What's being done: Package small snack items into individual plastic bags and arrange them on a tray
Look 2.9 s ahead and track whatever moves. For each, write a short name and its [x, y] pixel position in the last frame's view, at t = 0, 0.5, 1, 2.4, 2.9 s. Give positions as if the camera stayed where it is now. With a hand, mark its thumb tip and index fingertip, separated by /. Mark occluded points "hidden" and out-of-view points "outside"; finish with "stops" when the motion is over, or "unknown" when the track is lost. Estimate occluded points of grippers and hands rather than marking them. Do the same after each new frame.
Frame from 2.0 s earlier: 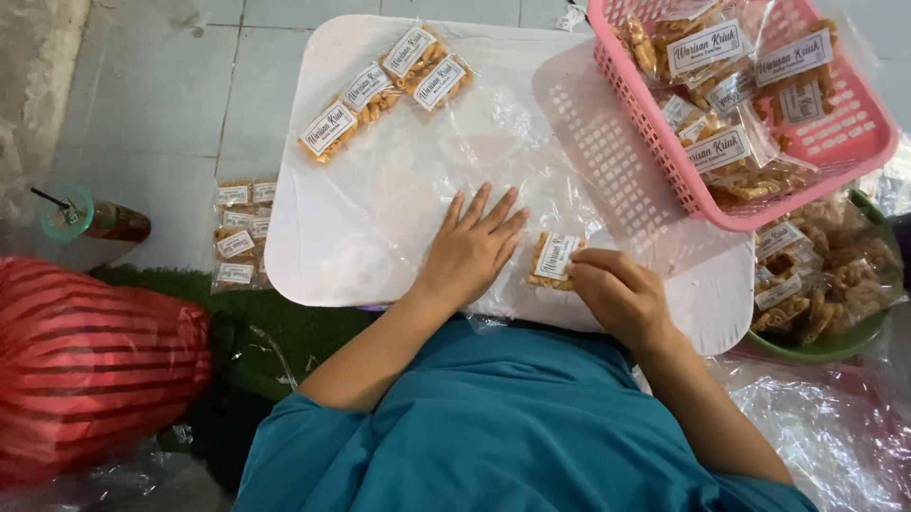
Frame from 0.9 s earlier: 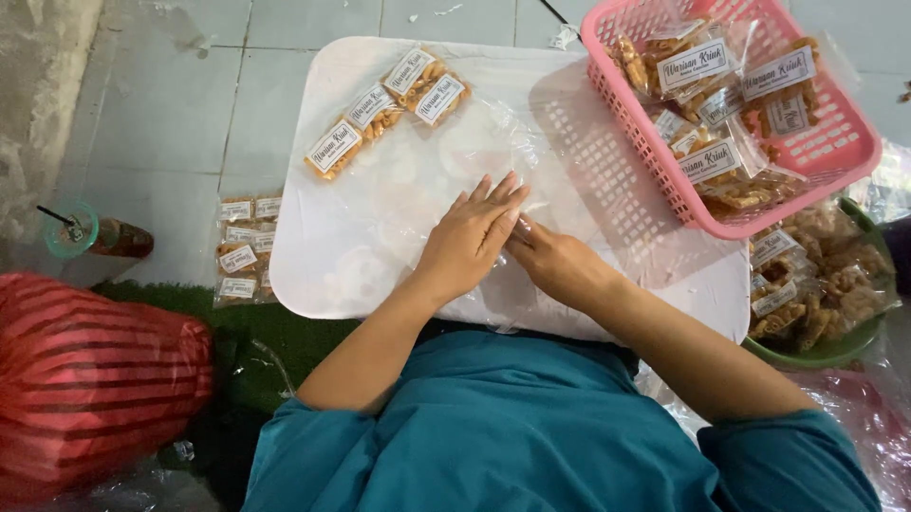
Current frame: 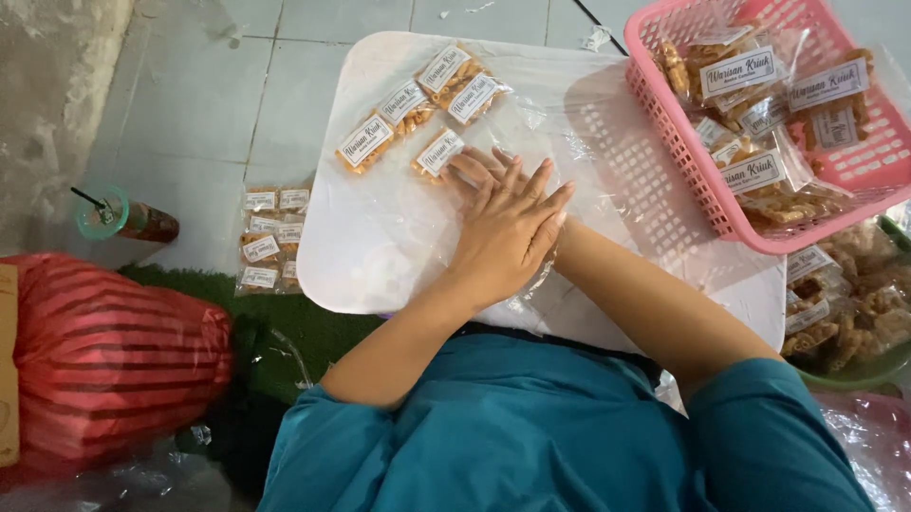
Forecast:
labeled snack packet: [438, 155] [438, 135] hidden hidden [440, 129]
labeled snack packet: [828, 85] [828, 85] [828, 85] [826, 85] [698, 156]
left hand: [560, 219]/[573, 184] [573, 228]/[583, 196] [466, 140]/[466, 107] [497, 168]/[478, 114] [641, 223]/[643, 142]
right hand: [478, 222]/[452, 178] [463, 155]/[479, 126] [442, 214]/[443, 156] [875, 83]/[885, 80] [764, 123]/[776, 124]

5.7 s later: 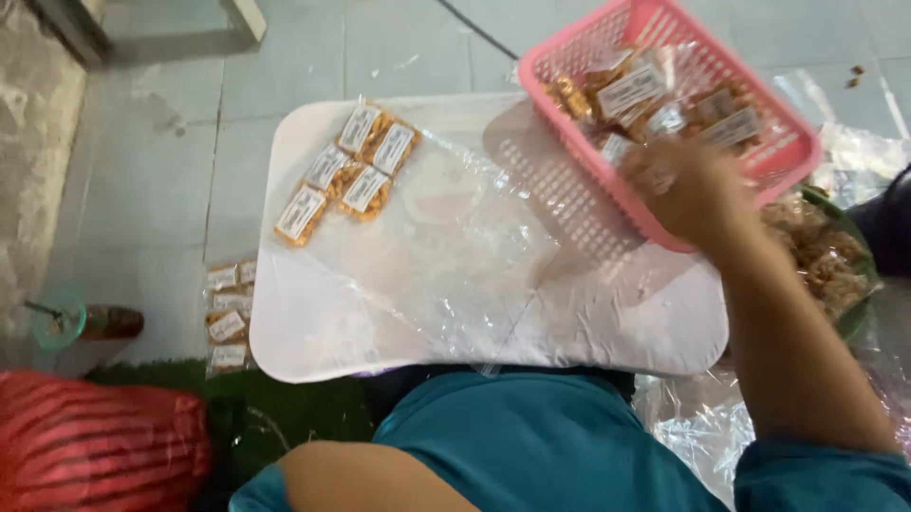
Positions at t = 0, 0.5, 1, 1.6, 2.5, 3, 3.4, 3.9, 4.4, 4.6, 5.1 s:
labeled snack packet: [698, 208] [698, 208] [698, 208] [698, 208] [698, 208] [682, 208] [712, 183] [673, 185] [636, 200] [531, 210] [494, 220]
left hand: outside [388, 442]/[405, 432] [366, 433]/[365, 432] [363, 372]/[356, 371] [438, 360]/[442, 349] [442, 359]/[446, 348] [440, 361]/[443, 348] [513, 280]/[518, 260] [570, 249]/[557, 176] [521, 211]/[497, 131] [472, 214]/[463, 166]
right hand: [631, 177]/[634, 176] [651, 440]/[636, 428] [645, 405]/[653, 409] [708, 193]/[698, 192] [680, 197]/[717, 167] [677, 196]/[719, 149] [738, 170]/[761, 130] [699, 191]/[729, 159] [649, 195]/[657, 203] [528, 267]/[525, 272] [506, 224]/[523, 166]

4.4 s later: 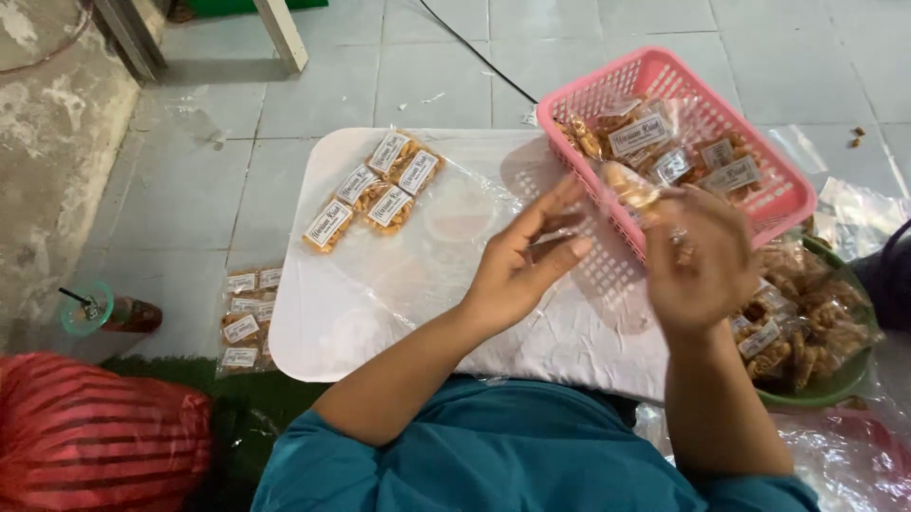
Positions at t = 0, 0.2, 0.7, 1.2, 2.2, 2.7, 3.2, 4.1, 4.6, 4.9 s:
labeled snack packet: [635, 192] [546, 185] [514, 209] [529, 202] [510, 222] [498, 232] [494, 233] [526, 187] [516, 209] [503, 259]
left hand: [580, 255]/[573, 188] [538, 212]/[522, 142] [493, 216]/[488, 173] [505, 225]/[499, 190] [503, 246]/[465, 180] [497, 248]/[470, 189] [489, 232]/[479, 213] [478, 277]/[478, 263] [502, 325]/[500, 285] [495, 320]/[502, 286]
right hand: [658, 213]/[664, 220] [540, 265]/[537, 268] [523, 229]/[543, 179] [530, 223]/[545, 179] [511, 229]/[521, 195] [507, 229]/[514, 196] [499, 231]/[506, 196] [535, 203]/[540, 190] [528, 228]/[548, 203] [536, 261]/[542, 271]

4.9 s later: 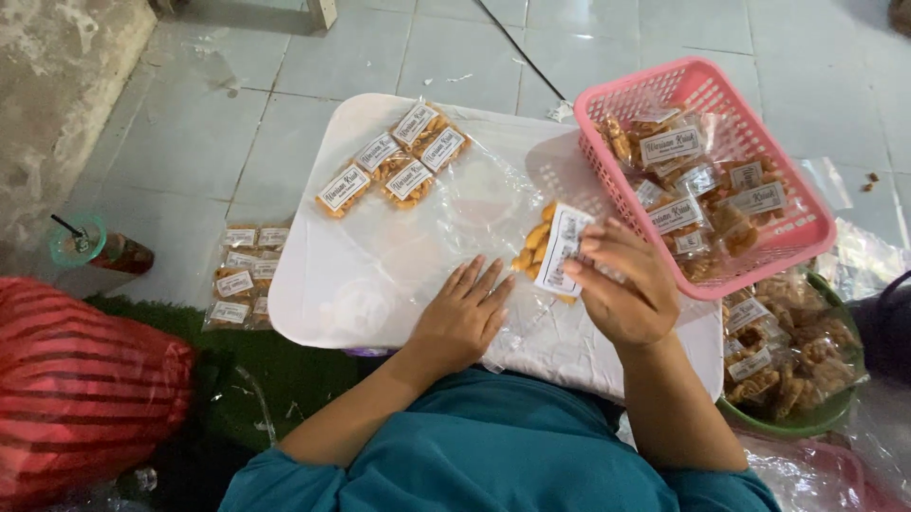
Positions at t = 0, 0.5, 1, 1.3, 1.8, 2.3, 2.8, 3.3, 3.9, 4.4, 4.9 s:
labeled snack packet: [557, 250] [534, 304] [478, 273] [451, 259] [416, 239] [393, 234] [381, 224] [373, 214] hidden hidden hidden
large clear plastic bag: [455, 232] [452, 231] [443, 230] [435, 228] [428, 231] [434, 228] [438, 226] [440, 223] [448, 224] stops
left hand: [504, 314]/[515, 281] [497, 285]/[511, 261] [502, 281]/[515, 247] [507, 279]/[519, 243] [513, 276]/[524, 236] [512, 280]/[523, 241] [511, 284]/[524, 246] [514, 290]/[526, 253] [415, 197]/[404, 169] [403, 208]/[403, 175] [407, 215]/[406, 180]
right hand: [564, 260]/[569, 270] [554, 315]/[542, 307] [509, 287]/[496, 283] [502, 278]/[510, 289] [469, 260]/[469, 256] [427, 248]/[425, 231] [410, 241]/[394, 231] [412, 252]/[387, 223] [406, 263]/[389, 228] [402, 256]/[399, 222] [428, 232]/[421, 191]

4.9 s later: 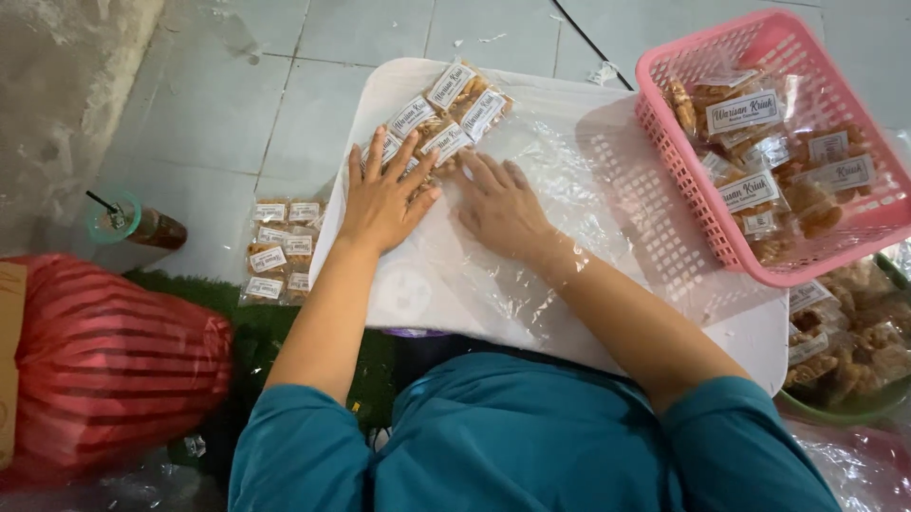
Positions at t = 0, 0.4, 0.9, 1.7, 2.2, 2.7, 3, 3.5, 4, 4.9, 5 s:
labeled snack packet: [682, 107] [682, 107] [682, 107] [682, 107] [682, 107] [682, 107] [671, 106] [685, 128] [697, 102] [749, 115] [704, 137]
left hand: [437, 193]/[434, 155] [442, 196]/[434, 153] [486, 195]/[479, 132] [487, 191]/[476, 141] [487, 194]/[478, 141] [485, 195]/[476, 145] [488, 195]/[476, 146] [487, 197]/[475, 147] [486, 202]/[474, 156] [480, 195]/[474, 144] [480, 199]/[470, 150]
right hand: [458, 211]/[452, 167] [456, 209]/[450, 169] [458, 210]/[455, 169] [663, 319]/[636, 293] [857, 195]/[851, 185] [717, 112]/[692, 91] [676, 126]/[668, 110] [726, 110]/[716, 107] [699, 118]/[723, 99] [761, 141]/[762, 99] [717, 164]/[732, 110]

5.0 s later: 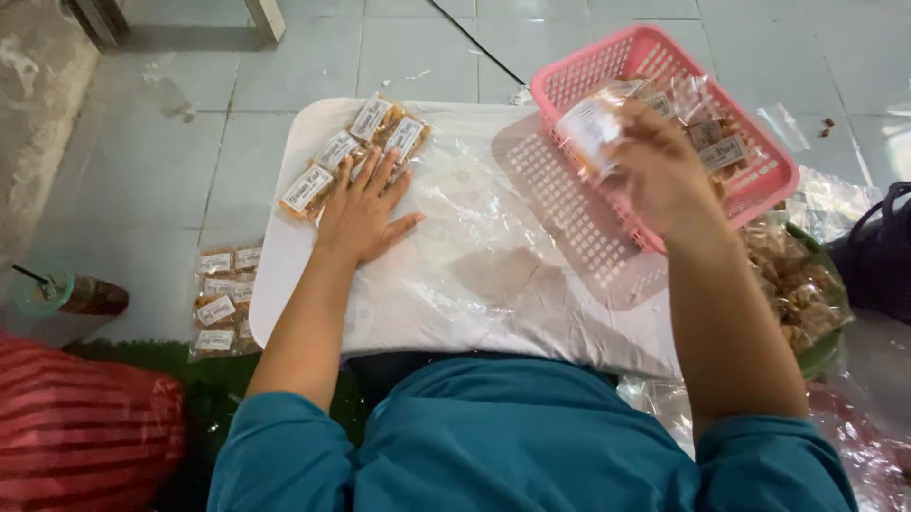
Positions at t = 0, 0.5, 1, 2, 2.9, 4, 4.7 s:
labeled snack packet: [592, 134] [486, 239] [494, 226] [513, 250] [514, 236] [584, 218] [507, 250]
left hand: [420, 216]/[407, 173] [488, 243]/[479, 197] [498, 227]/[485, 211] [526, 272]/[517, 247] [508, 257]/[496, 221] [511, 273]/[492, 223] [491, 243]/[497, 218]
right hand: [609, 155]/[613, 109] [513, 256]/[489, 188] [556, 180]/[573, 108] [528, 248]/[521, 216] [544, 211]/[541, 178] [607, 231]/[608, 229] [522, 256]/[519, 259]

